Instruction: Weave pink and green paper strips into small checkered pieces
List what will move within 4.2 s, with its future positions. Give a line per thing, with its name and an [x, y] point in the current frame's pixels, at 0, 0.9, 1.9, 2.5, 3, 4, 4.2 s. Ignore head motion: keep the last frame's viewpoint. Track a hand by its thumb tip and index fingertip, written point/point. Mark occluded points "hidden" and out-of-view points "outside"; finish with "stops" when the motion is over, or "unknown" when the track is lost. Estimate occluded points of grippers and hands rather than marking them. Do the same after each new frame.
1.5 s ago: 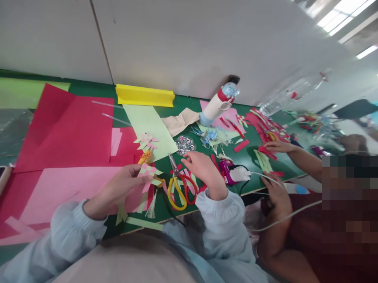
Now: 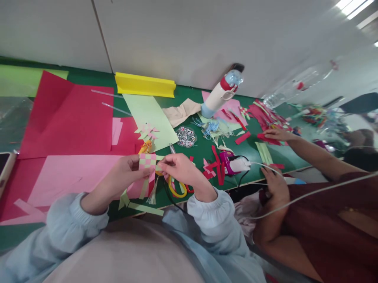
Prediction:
pink and green woven paper fish: [148, 165] [145, 167] [146, 164] [147, 164] [146, 164] [125, 176] [122, 180]
left hand: [156, 169]/[152, 167] [153, 172]/[147, 175] [155, 168]/[151, 169] [154, 166]/[152, 167] [151, 167]/[151, 168] [121, 178]/[112, 191] [118, 182]/[110, 196]
right hand: [155, 166]/[159, 172] [174, 172]/[174, 178] [191, 143]/[189, 144] [190, 144]/[189, 145] [192, 142]/[191, 143] [151, 159]/[151, 153] [145, 167]/[145, 159]

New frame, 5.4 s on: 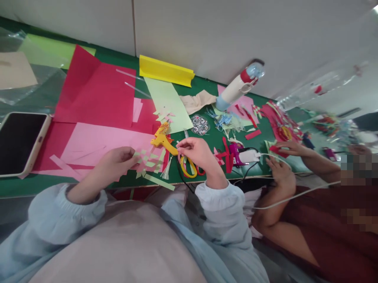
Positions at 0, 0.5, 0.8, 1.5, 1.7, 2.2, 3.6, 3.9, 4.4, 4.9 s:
pink and green woven paper fish: [145, 160] [126, 158] stops
small googly eye: [177, 148] [139, 157] [122, 168] [114, 172] [112, 173] [110, 174] stops
left hand: [141, 157]/[134, 163] [118, 155]/[113, 141] [116, 173]/[122, 168] [109, 177]/[115, 173] [109, 176]/[113, 174] [108, 179]/[111, 176] stops
right hand: [178, 150]/[176, 148] [137, 161]/[139, 156] [121, 170]/[122, 164] [106, 177]/[122, 165] [104, 176]/[122, 167] [110, 175]/[116, 171] [107, 179]/[107, 176] [112, 178]/[109, 176] [112, 177]/[111, 178] [108, 179]/[109, 179]

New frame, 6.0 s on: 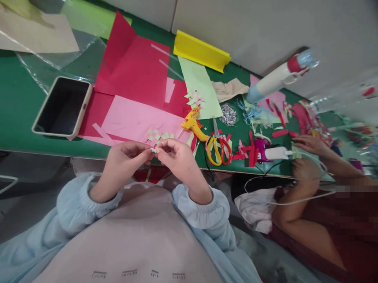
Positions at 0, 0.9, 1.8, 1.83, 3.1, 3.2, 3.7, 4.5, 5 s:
pink and green woven paper fish: [154, 137] [154, 137] [154, 137] [154, 137] [154, 137] [154, 137] [158, 138] [157, 144] [157, 142]
small googly eye: [154, 149] [158, 153] [158, 150] [158, 150] [168, 146] [173, 144] [177, 143] [178, 144] [171, 144]
left hand: [153, 151]/[152, 151] [153, 152]/[152, 154] [155, 154]/[156, 154] [155, 154]/[155, 154] [146, 147]/[150, 143] [144, 140]/[149, 135] [148, 134]/[158, 125] [140, 154]/[145, 158] [138, 150]/[138, 144]
right hand: [156, 151]/[156, 152] [160, 157]/[158, 153] [159, 152]/[159, 153] [159, 152]/[159, 153] [168, 147]/[166, 140] [172, 146]/[173, 137] [176, 146]/[176, 138] [177, 148]/[177, 140] [170, 146]/[172, 141]

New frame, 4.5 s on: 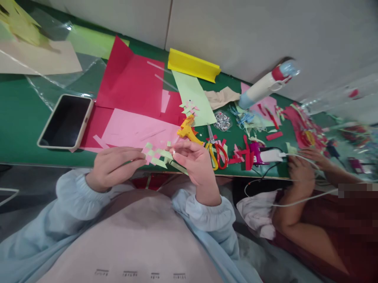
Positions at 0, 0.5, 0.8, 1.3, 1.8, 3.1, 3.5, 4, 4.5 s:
small googly eye: [173, 152] [167, 152] [165, 153] [163, 153] [165, 152] [155, 162] [156, 166] [162, 162] [167, 159]
left hand: [138, 163]/[143, 166] [135, 159]/[135, 154] [140, 155]/[134, 149] [145, 151]/[140, 145] [144, 153]/[146, 150] [148, 159]/[154, 152] [148, 159]/[154, 153] [136, 162]/[145, 155] [143, 175]/[154, 167]
right hand: [172, 156]/[172, 148] [166, 154]/[167, 149] [165, 155]/[165, 150] [164, 157]/[163, 152] [166, 154]/[166, 150] [159, 170]/[154, 167] [160, 171]/[153, 169] [164, 166]/[161, 159] [170, 163]/[167, 155]

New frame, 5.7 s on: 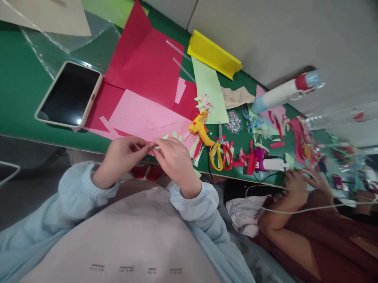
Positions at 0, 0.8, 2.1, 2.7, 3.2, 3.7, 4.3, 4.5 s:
left hand: [152, 146]/[150, 149] [156, 148]/[154, 151] [144, 149]/[145, 149] [144, 151]/[151, 146] [142, 150]/[148, 146] [143, 152]/[148, 148] [145, 154]/[150, 151] [145, 155]/[150, 151]
right hand: [155, 148]/[151, 144] [156, 150]/[155, 149] [154, 146]/[154, 146] [155, 145]/[154, 146] [161, 145]/[156, 145] [158, 146]/[153, 145] [158, 148]/[152, 147] [164, 145]/[155, 143]

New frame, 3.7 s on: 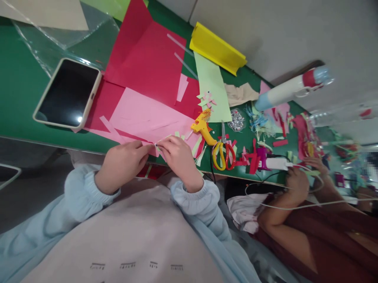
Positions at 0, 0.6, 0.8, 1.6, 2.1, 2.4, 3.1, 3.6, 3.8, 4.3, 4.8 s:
pink and green woven paper fish: [158, 149] [158, 148] [160, 148] [164, 146] [166, 145] [172, 146] [177, 149] [175, 150] stops
left hand: [144, 152]/[150, 148] [146, 155]/[151, 150] [147, 155]/[152, 151] [160, 150]/[158, 144] [163, 147]/[161, 140] [169, 150]/[164, 135] [177, 153]/[169, 135] [175, 154]/[168, 138] [176, 155]/[169, 138] [177, 154]/[168, 150] [175, 154]/[165, 159]
right hand: [160, 146]/[154, 145] [160, 148]/[153, 147] [165, 145]/[157, 143] [164, 156]/[163, 153] [164, 156]/[163, 152] [175, 147]/[179, 142] [190, 140]/[188, 146] [194, 138]/[184, 143] [187, 141]/[184, 146] stops

